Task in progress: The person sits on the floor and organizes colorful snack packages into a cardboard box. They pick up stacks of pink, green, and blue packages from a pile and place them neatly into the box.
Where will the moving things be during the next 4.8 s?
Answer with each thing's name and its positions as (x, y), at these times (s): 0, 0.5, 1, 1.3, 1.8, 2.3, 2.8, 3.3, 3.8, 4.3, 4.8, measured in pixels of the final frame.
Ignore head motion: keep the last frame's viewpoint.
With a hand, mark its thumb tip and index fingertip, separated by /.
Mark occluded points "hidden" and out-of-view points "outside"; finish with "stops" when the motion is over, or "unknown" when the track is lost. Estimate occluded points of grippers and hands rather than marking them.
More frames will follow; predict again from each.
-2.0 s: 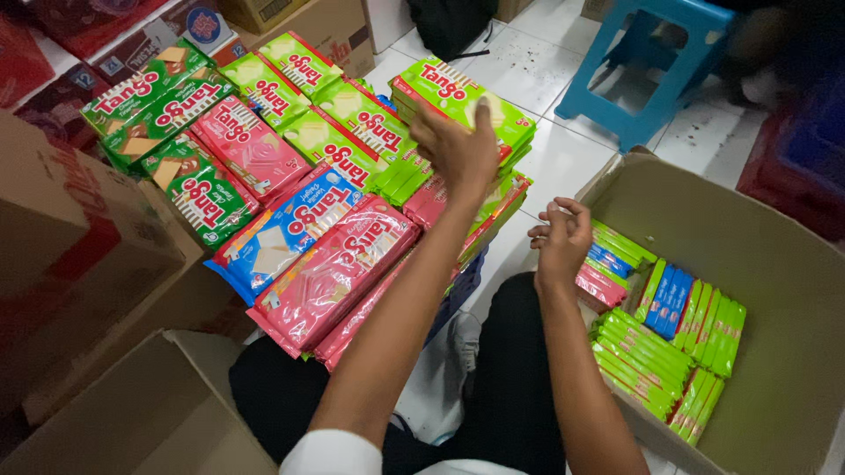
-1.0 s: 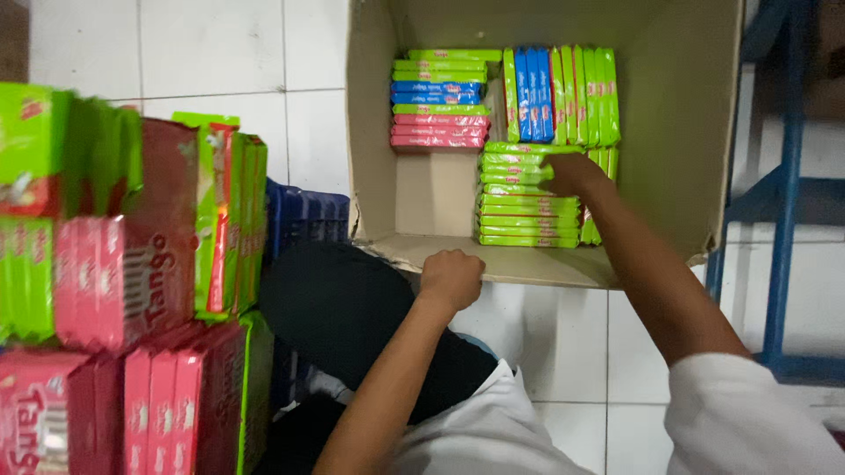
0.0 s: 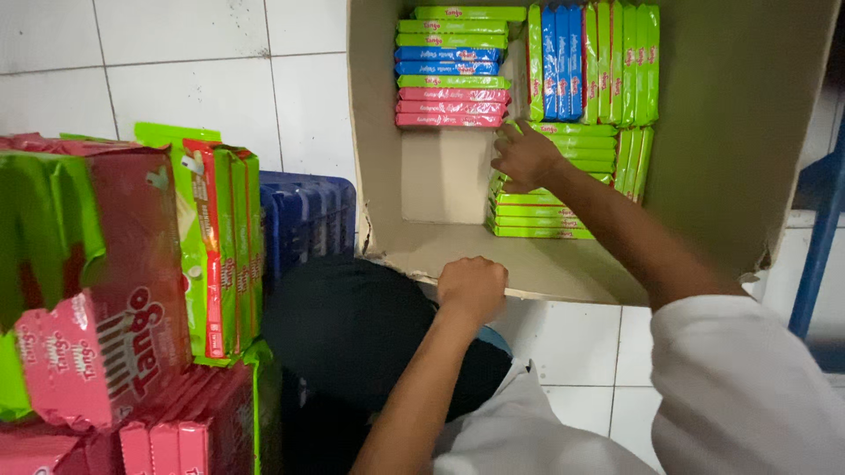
stack of lime green Tango wafer packs: (570, 145) (538, 158) (560, 172) (439, 317) outside outside (11, 290) outside outside outside outside
left hand: (493, 287)/(487, 288) (494, 286)/(489, 285) (518, 304)/(476, 217) (498, 364)/(313, 275) outside outside outside outside outside outside (68, 430)/outside
right hand: (506, 187)/(500, 164) (550, 182)/(519, 145) (580, 192)/(598, 100) (455, 342)/(525, 248) outside outside outside outside (13, 358)/outside (26, 363)/outside outside

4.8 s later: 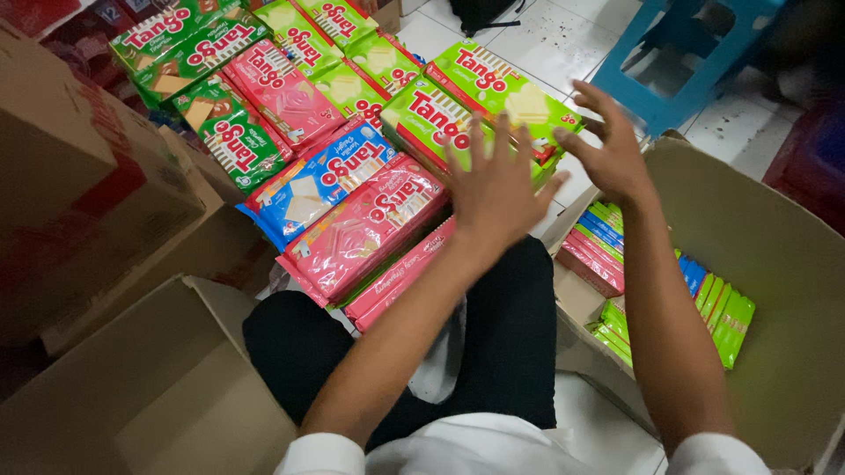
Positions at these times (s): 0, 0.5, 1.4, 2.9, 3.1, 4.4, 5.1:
stack of lime green Tango wafer packs: (615, 323) (615, 323) (679, 344) outside (732, 262) (384, 31) (411, 42)
left hand: (566, 174)/(523, 125) (650, 410)/(641, 373) (615, 380)/(616, 383) (674, 315)/(668, 188) (634, 300)/(615, 154) (409, 44)/(387, 23) (425, 77)/(405, 49)
right hand: (558, 130)/(571, 84) (689, 341)/(683, 324) (589, 351)/(593, 329) (755, 216)/(819, 166) (742, 184)/(776, 122) (497, 99)/(502, 67) (475, 113)/(484, 73)

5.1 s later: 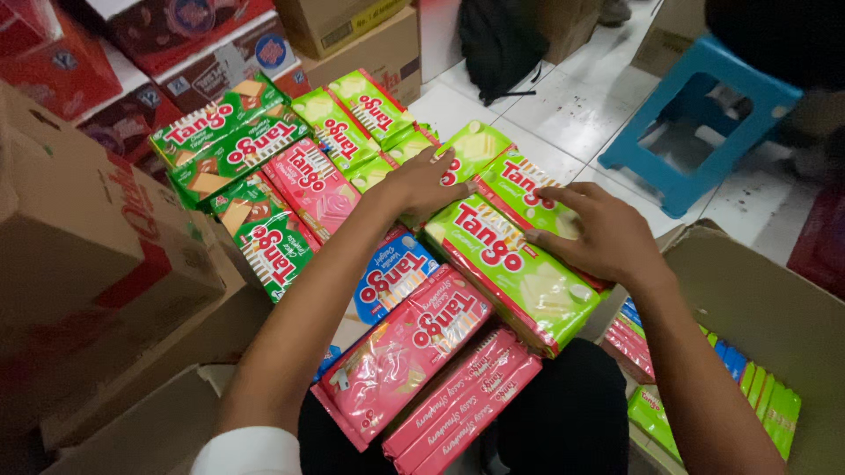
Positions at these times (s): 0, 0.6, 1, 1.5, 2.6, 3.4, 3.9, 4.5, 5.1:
stack of lime green Tango wafer packs: (465, 158) (422, 174) stops
stack of lime green Tango wafer packs: (652, 425) (652, 425) (652, 425) (652, 425) (673, 462) (741, 425) (825, 424) (531, 157) (377, 114)
left hand: (475, 188)/(450, 152) (560, 252)/(548, 200) outside/(696, 468) outside outside outside outside/(724, 371) (523, 223)/(501, 87) (384, 141)/(370, 74)
right hand: (532, 236)/(539, 192) (660, 258)/(681, 221) (696, 395)/(696, 374) outside (630, 461)/(614, 421) (724, 446)/(821, 410) outside (560, 175)/(650, 94) (503, 225)/(515, 172)

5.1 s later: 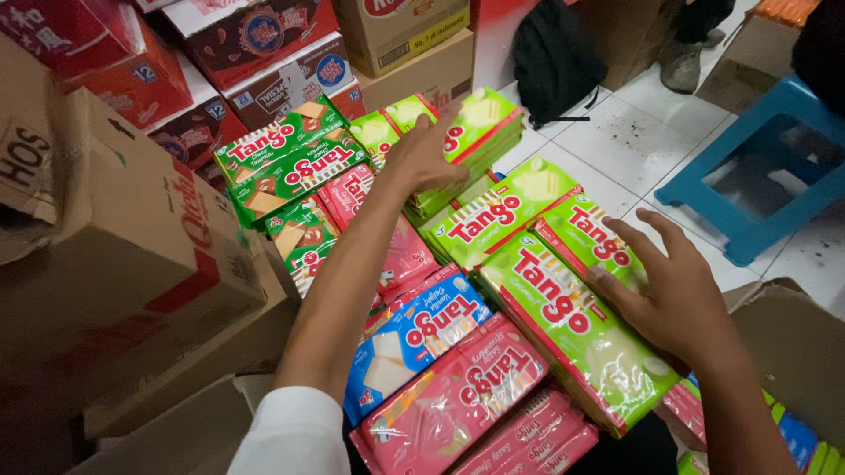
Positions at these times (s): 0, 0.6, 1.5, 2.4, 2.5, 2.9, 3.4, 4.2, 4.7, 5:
stack of lime green Tango wafer packs: (462, 148) (470, 167) (451, 167) stops
single lime green Tango wafer pack: outside outside outside outside outside outside outside outside outside (510, 289)
left hand: (466, 175)/(457, 107) (472, 181)/(473, 155) (579, 303)/(582, 241) outside outside outside outside outside outside/(703, 469) (497, 343)/(492, 266)
right hand: (595, 277)/(609, 221) (581, 280)/(589, 234) (723, 339)/(745, 287) outside outside outside outside/(703, 466) outside outside/(712, 436) (654, 459)/(610, 325)

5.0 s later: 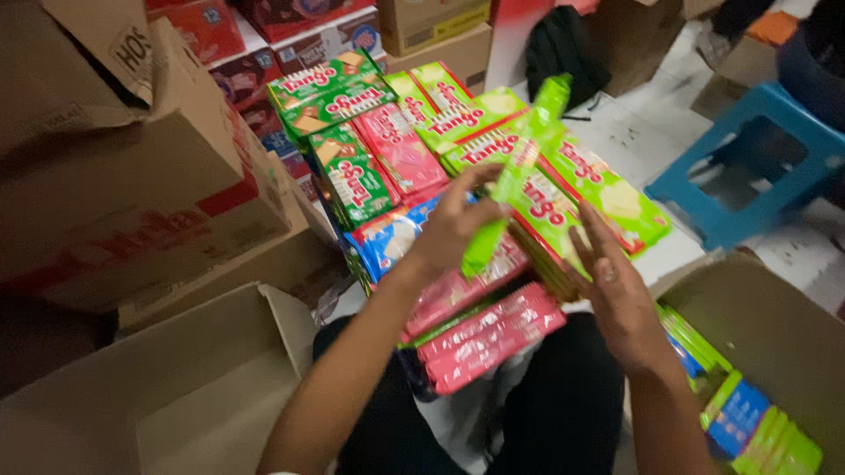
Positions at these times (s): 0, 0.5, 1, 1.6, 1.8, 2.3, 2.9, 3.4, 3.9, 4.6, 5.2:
single lime green Tango wafer pack: (518, 174) (457, 48) (463, 105) (465, 109) (465, 109) (440, 107) stops
left hand: (506, 207)/(505, 168) (465, 76)/(436, 13) (447, 115)/(461, 92) (445, 123)/(466, 103) (439, 121)/(463, 109) (473, 140)/(491, 129) (647, 385)/(676, 372) (644, 473)/(682, 474) outside outside outside
right hand: (603, 263)/(585, 210) (629, 207)/(626, 173) (564, 258)/(566, 206) (562, 237)/(562, 198) (545, 239)/(549, 201) (544, 222)/(546, 194) (670, 380)/(678, 361) outside outside outside outside

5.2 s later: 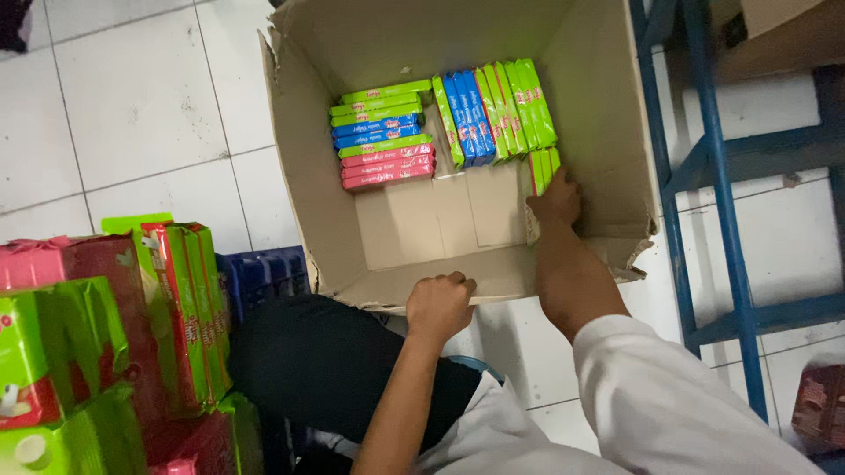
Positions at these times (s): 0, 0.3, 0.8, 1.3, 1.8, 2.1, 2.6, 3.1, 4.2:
stack of lime green Tango wafer packs: (545, 182) (545, 198) (477, 237) outside outside outside outside outside outside
left hand: (468, 306)/(470, 289) (465, 301)/(465, 290) (414, 273)/(428, 255) outside outside outside outside outside outside
right hand: (529, 204)/(560, 171) (532, 189)/(557, 176) (488, 217)/(517, 148) outside/(104, 337) outside outside outside (41, 409)/outside outside

